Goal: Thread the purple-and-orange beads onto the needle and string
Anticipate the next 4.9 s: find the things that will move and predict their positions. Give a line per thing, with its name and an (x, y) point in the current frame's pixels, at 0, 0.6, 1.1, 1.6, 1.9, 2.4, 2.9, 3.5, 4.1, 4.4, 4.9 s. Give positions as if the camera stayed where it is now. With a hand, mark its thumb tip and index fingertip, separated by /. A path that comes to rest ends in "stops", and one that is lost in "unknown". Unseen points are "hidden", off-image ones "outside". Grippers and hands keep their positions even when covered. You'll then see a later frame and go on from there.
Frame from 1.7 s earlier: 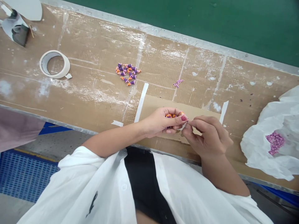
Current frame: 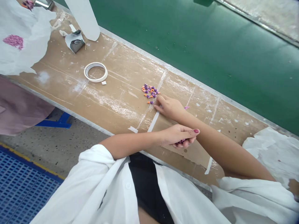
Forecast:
bunch of purple-and-orange beads: (181, 142) (176, 121) (176, 120) (175, 120) (176, 121) (180, 125) (182, 126) (183, 128) (184, 129) (184, 130) (185, 131)
thin needle-like stick: hidden hidden (188, 113) (191, 118) (193, 122) (196, 128) hidden hidden hidden hidden hidden
purple-and-orange bead: (155, 103) (182, 102) (186, 121) (185, 122) (187, 123) (193, 129) (195, 130) (197, 134) stops
left hand: (207, 129)/(188, 141) (195, 118)/(185, 124) (188, 121)/(183, 122) (188, 121)/(183, 118) (191, 123)/(188, 123) (203, 130)/(192, 131) (201, 130)/(193, 131) (207, 132)/(197, 135) (205, 133)/(195, 136) (205, 132)/(196, 136) (204, 136)/(195, 137)
right hand: (156, 105)/(157, 104) (182, 102)/(180, 106) (191, 117)/(190, 119) (186, 111)/(185, 113) (194, 115)/(194, 117) (195, 129)/(195, 130) (195, 133)/(198, 130) (198, 134)/(198, 133) (199, 135)/(199, 134) (198, 137)/(200, 135) (196, 137)/(199, 141)

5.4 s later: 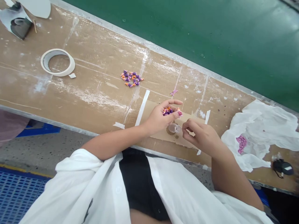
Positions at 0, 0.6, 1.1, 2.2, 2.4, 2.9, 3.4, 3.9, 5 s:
bunch of purple-and-orange beads: (167, 111) (168, 112) (170, 113) (170, 122) (169, 121) (168, 120) (166, 124) (166, 122) (164, 110)
thin needle-like stick: (181, 129) (186, 121) (182, 119) (153, 86) (149, 82) (143, 83) hidden hidden hidden
purple-and-orange bead: hidden hidden hidden hidden hidden (144, 84) (183, 115) (178, 113) (174, 107)
left hand: (185, 112)/(182, 107) (180, 112)/(176, 110) (185, 114)/(178, 113) (182, 111)/(183, 111) (182, 109)/(178, 114) (179, 108)/(179, 113) (190, 114)/(177, 120) (178, 118)/(174, 118) (178, 110)/(173, 111)
right hand: (184, 129)/(186, 133) (189, 123)/(190, 126) (183, 120)/(183, 122) (180, 97)/(180, 98) (154, 87)/(153, 84) (147, 83)/(148, 84) (182, 115)/(182, 116) (179, 99)/(175, 98) (179, 100)/(180, 102)

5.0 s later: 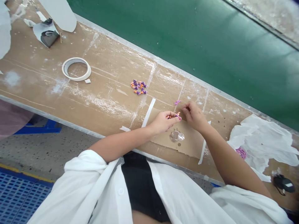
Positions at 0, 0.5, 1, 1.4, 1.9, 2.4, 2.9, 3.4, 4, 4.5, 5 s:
bunch of purple-and-orange beads: (169, 117) (171, 118) (171, 117) (174, 119) (170, 114) (170, 124) (170, 126) (171, 126) (170, 127) (171, 127) (173, 125)
thin needle-like stick: hidden hidden hidden hidden (184, 134) (185, 134) (191, 122) (188, 122) (184, 125) (187, 122) (160, 92)
purple-and-orange bead: (178, 115) (182, 117) (183, 115) (186, 118) (180, 112) (184, 113) (186, 118) (185, 119) (183, 120) (185, 120) hidden
left hand: (182, 118)/(178, 119) (188, 118)/(180, 121) (187, 117)/(182, 120) (192, 122)/(184, 123) (188, 115)/(180, 114) (190, 116)/(186, 118) (191, 118)/(186, 121) (193, 119)/(181, 122) (190, 119)/(178, 122) (194, 119)/(182, 121) (188, 113)/(178, 121)
right hand: (183, 109)/(184, 111) (185, 119)/(183, 121) (185, 121)/(186, 121) (186, 123)/(189, 125) (188, 134)/(190, 136) (188, 135)/(189, 139) (193, 122)/(194, 128) (188, 122)/(189, 127) (186, 122)/(186, 126) (187, 123)/(189, 125) (164, 95)/(164, 95)

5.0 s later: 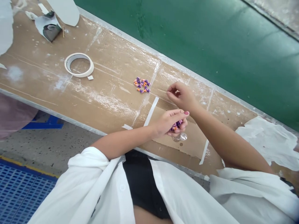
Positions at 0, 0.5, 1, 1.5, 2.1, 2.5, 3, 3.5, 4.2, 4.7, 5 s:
bunch of purple-and-orange beads: (177, 125) (176, 127) (173, 114) (172, 118) (172, 118) (172, 118) (173, 118) (172, 117) (178, 119) (179, 120) (180, 122)
purple-and-orange bead: hidden (151, 93) (191, 111) (179, 112) (179, 110) (180, 113) (180, 113) (181, 115) (187, 120) (189, 124) (190, 126)
left hand: (193, 113)/(182, 121) (195, 111)/(181, 125) (194, 115)/(189, 110) (184, 110)/(178, 115) (182, 110)/(177, 115) (186, 112)/(179, 115) (186, 112)/(180, 116) (185, 116)/(181, 117) (190, 121)/(186, 123) (192, 125)/(186, 125) (194, 128)/(186, 128)
right hand: (168, 94)/(168, 94) (152, 94)/(154, 94) (192, 113)/(188, 116) (183, 107)/(179, 107) (185, 108)/(185, 109) (184, 107)/(183, 109) (187, 107)/(186, 109) (188, 112)/(188, 114) (191, 121)/(191, 122) (191, 125)/(193, 128) (191, 127)/(193, 131)

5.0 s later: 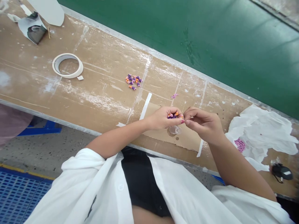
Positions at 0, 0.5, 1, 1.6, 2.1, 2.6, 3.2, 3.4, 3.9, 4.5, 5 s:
bunch of purple-and-orange beads: (173, 116) (167, 113) (168, 116) (169, 120) (170, 118) (170, 116) (168, 120) (168, 120) (166, 115) (176, 131) (161, 107)
thin needle-like stick: hidden (181, 128) (180, 129) (182, 119) (181, 120) (182, 119) (144, 87) hidden hidden hidden hidden
purple-and-orange bead: (182, 119) (176, 110) (176, 112) (180, 116) (180, 116) (181, 116) hidden hidden hidden hidden hidden
purple-and-orange bead: hidden hidden hidden hidden hidden hidden hidden (137, 86) (145, 105) (143, 106) (172, 95)
left hand: (186, 121)/(179, 121) (185, 108)/(175, 112) (184, 109)/(175, 116) (187, 111)/(178, 119) (189, 112)/(178, 120) (190, 113)/(180, 118) (181, 104)/(177, 118) (181, 106)/(175, 118) (176, 100)/(173, 108) (198, 143)/(185, 141) (175, 103)/(171, 102)
right hand: (184, 120)/(186, 124) (184, 128)/(185, 131) (183, 129)/(183, 132) (183, 120)/(183, 123) (183, 120)/(181, 123) (183, 121)/(181, 123) (148, 90)/(147, 88) (140, 90)/(140, 89) (159, 91)/(162, 90) (144, 105)/(146, 106) (173, 93)/(173, 99)

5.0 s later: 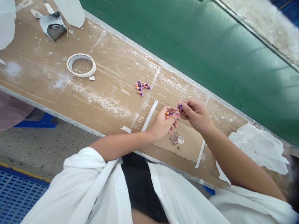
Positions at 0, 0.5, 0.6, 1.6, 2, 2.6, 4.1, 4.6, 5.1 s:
bunch of purple-and-orange beads: (168, 116) (169, 118) (169, 119) (169, 119) (170, 117) (169, 117) (177, 126) (178, 128) (177, 126)
purple-and-orange bead: (180, 106) (179, 117) (177, 117) (178, 117) (178, 118) (178, 117) (190, 128) (189, 130) (188, 128)
left hand: (182, 114)/(177, 112) (182, 116)/(178, 118) (180, 115)/(177, 118) (179, 117)/(175, 116) (180, 119)/(179, 117) (181, 118)/(178, 117) (190, 129)/(188, 131) (189, 130)/(188, 133) (192, 129)/(190, 130)
right hand: (181, 105)/(179, 110) (185, 112)/(185, 117) (186, 110)/(186, 114) (182, 112)/(181, 114) (183, 112)/(182, 112) (181, 112)/(178, 113) (192, 130)/(191, 129) (190, 131)/(191, 132) (195, 131)/(197, 134)

